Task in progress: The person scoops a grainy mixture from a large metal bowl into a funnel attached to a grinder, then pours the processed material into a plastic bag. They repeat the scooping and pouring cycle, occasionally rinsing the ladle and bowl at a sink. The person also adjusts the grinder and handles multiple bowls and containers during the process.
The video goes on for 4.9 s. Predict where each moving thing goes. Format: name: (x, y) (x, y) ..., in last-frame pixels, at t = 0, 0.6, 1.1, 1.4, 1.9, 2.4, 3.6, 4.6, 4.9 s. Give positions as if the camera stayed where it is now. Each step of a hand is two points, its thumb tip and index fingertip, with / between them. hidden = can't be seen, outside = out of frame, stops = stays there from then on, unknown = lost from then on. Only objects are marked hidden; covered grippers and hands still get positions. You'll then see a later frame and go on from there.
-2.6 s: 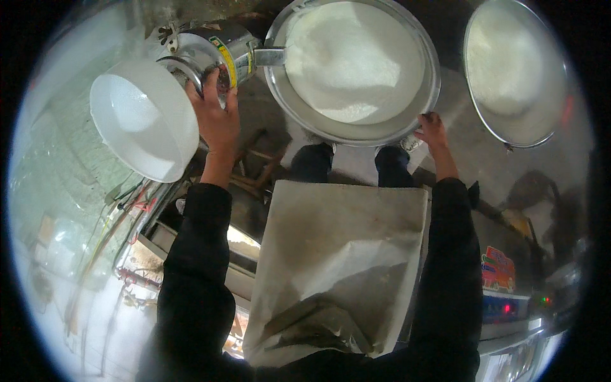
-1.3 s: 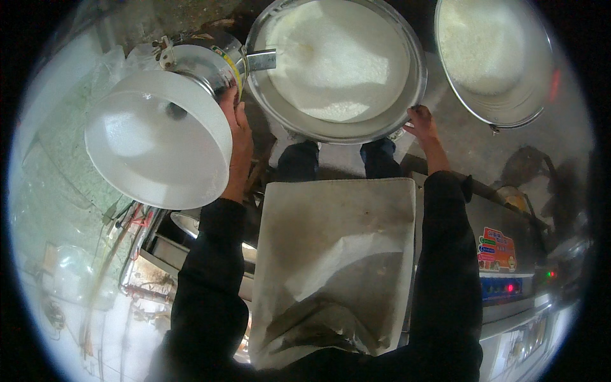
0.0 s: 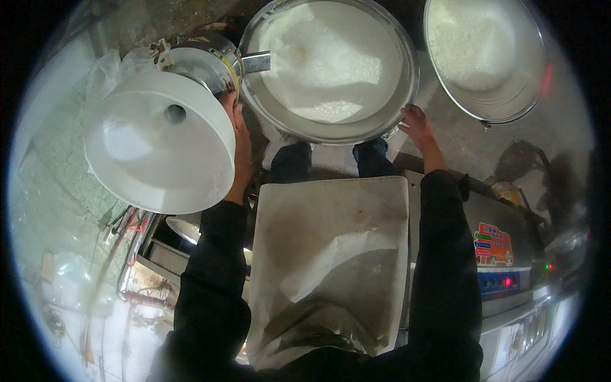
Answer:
metal grinder with white funnel: (188, 84) (188, 83) (190, 83) (191, 82) (192, 82) (191, 82) (191, 81) (183, 84) (163, 90)
left hand: (238, 108)/(234, 93) (240, 106)/(235, 93) (242, 107)/(238, 95) (242, 107)/(239, 94) (242, 106)/(239, 96) (244, 105)/(240, 96) (244, 104)/(243, 96) (231, 106)/(225, 97) (202, 108)/(191, 101)
right hand: (399, 112)/(401, 106) (402, 110)/(402, 106) (403, 109)/(402, 107) (403, 110)/(403, 106) (400, 113)/(403, 107) (400, 117)/(403, 107) (397, 117)/(401, 114) (396, 116)/(401, 116) (392, 127)/(397, 116)

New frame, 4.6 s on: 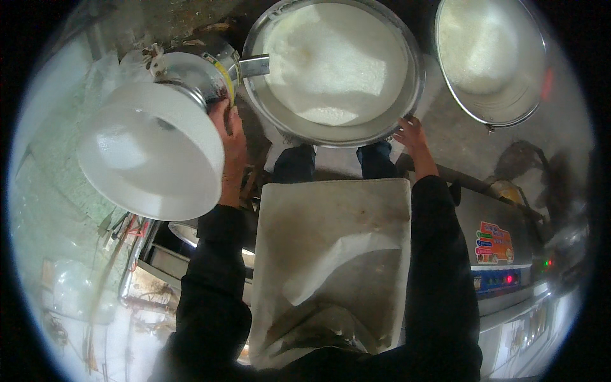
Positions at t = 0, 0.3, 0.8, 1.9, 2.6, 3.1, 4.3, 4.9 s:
metal grinder with white funnel: (183, 88) (162, 94) (145, 100) (131, 118) stops
dirty dark basin: hidden hidden hidden hidden (222, 219) (222, 219) (222, 219) (211, 209)
left hand: (233, 110)/(227, 101) (203, 112)/(192, 105) (183, 112)/(170, 107) (259, 272)/(265, 273) (209, 268)/(215, 266) (211, 291)/(206, 289) (223, 298)/(222, 295) (224, 296)/(220, 292)
right hand: (398, 118)/(402, 117) (394, 128)/(398, 117) (395, 123)/(394, 122) (359, 114)/(361, 110) (263, 165)/(264, 160) (194, 159)/(199, 152) (247, 178)/(250, 174) (208, 180)/(206, 174)

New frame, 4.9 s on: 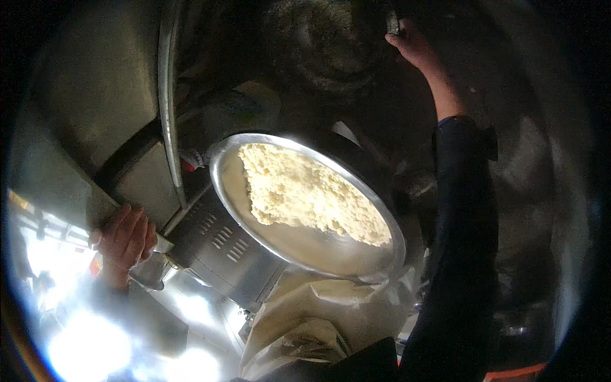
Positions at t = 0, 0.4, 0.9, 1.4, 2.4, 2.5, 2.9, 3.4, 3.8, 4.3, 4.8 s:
metal bowl of grainy yellow mixture: (307, 205) (307, 205) (307, 205) (307, 205) (307, 205) (307, 205) (307, 205) (307, 205) (307, 205) (315, 208) (320, 177)
dirty dark basin: (329, 36) (461, 129) (517, 239) (515, 204) (505, 212) stops
clear plastic bag: (463, 282) (463, 282) (463, 282) (463, 282) (463, 282) (463, 282) (463, 282) (484, 273) (481, 269) (465, 275) (465, 275)
left hand: (143, 229)/(142, 218) (137, 212)/(138, 206) (135, 184)/(130, 171) (117, 198)/(111, 183) (116, 178)/(111, 165) (117, 173)/(113, 160) (127, 178)/(123, 165) (136, 181)/(130, 166) (148, 188)/(141, 178) (224, 201)/(216, 186) (221, 150)/(221, 139)
right hand: (388, 34)/(396, 24) (507, 128)/(520, 104) (540, 243)/(547, 227) (553, 214)/(562, 206) (505, 253)/(509, 246) (501, 271)/(503, 261) (474, 291)/(477, 297) (540, 277)/(540, 271) (503, 284)/(504, 282) (403, 242)/(401, 232) (382, 247)/(372, 232)

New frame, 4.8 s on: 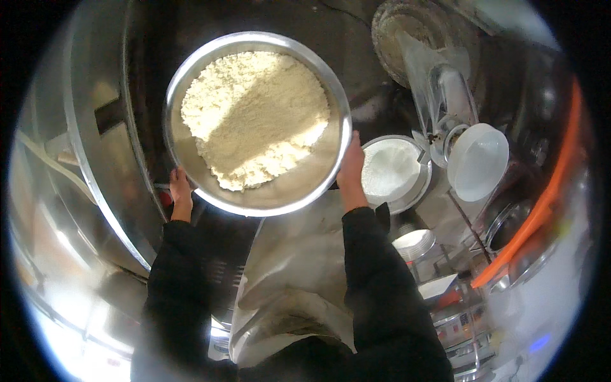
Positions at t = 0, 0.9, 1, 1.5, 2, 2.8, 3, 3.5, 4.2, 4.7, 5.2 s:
metal bowl of grainy yellow mixture: (258, 124) (222, 140) (224, 139) (259, 124) (264, 121) (260, 124) (259, 119) stops
metal ladle: hidden hidden hidden hidden hidden hidden hidden (119, 302) (119, 302) (121, 304) (74, 311)
left hand: (179, 167)/(179, 167) (164, 174)/(154, 174) (168, 175)/(158, 172) (181, 175)/(178, 171) (184, 174)/(182, 168) (195, 174)/(190, 165) (182, 207)/(190, 208) (95, 253)/(95, 231) (102, 237)/(107, 234) (161, 321)/(161, 313) (163, 325)/(162, 319)
right hand: (355, 134)/(339, 137) (318, 108)/(303, 110) (311, 106)/(301, 112) (334, 138)/(327, 142) (357, 170)/(358, 174) (333, 227)/(335, 230) (252, 209)/(258, 203) (153, 224)/(158, 209) (123, 241)/(124, 231) (113, 295)/(108, 289) (67, 302)/(65, 294)

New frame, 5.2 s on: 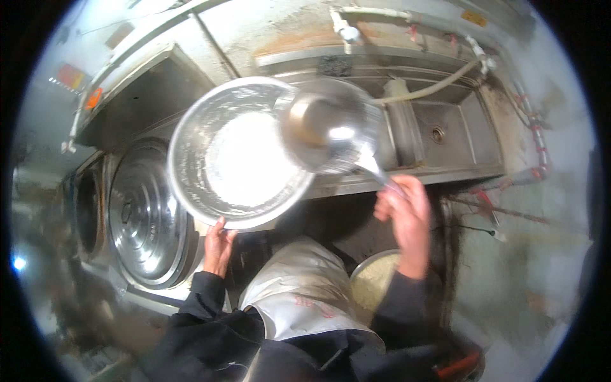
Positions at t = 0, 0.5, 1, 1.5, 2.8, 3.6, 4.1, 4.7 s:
metal ladle: (327, 128) (405, 240) (381, 292) (343, 291) (340, 266) (334, 274) (328, 273) (289, 264)
large steel basin with white residue: (243, 153) (261, 171) (285, 172) (316, 185) (315, 176) (310, 170) (320, 193) (310, 182)
left hand: (222, 221)/(225, 214) (248, 235)/(253, 227) (255, 224)/(260, 223) (249, 200)/(256, 192) (245, 195)/(252, 196) (239, 191)/(247, 186) (254, 203)/(255, 203) (261, 176)/(265, 178)
right hand: (389, 196)/(388, 185) (405, 243)/(403, 245) (388, 271)/(388, 275) (324, 304)/(326, 306) (328, 285)/(332, 288) (315, 282)/(314, 286) (312, 283)/(318, 284) (289, 243)/(297, 239)

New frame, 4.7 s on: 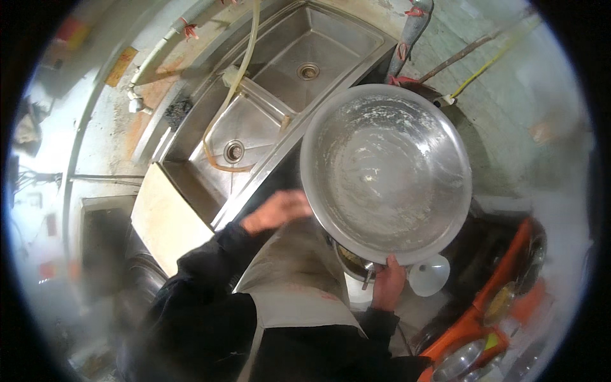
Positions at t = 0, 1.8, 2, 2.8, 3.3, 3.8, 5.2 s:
large steel basin with white residue: (386, 174) (327, 143) (327, 143) (324, 142) (342, 146) (387, 206) (405, 245)
tan rubber hose: (227, 100) (267, 244) (255, 248) (236, 243) (238, 250) (237, 238) (235, 206)
left hand: (303, 204)/(308, 204) (356, 45)/(360, 37) outside (245, 148)/(237, 148) (267, 178)/(267, 170) (319, 194)/(321, 189) (404, 224)/(401, 219)
right hand: (392, 260)/(393, 249) (298, 231)/(287, 237) (295, 229)/(282, 237) (303, 223)/(286, 233) (317, 239)/(298, 245) (338, 265)/(322, 265) (337, 269)/(322, 264)

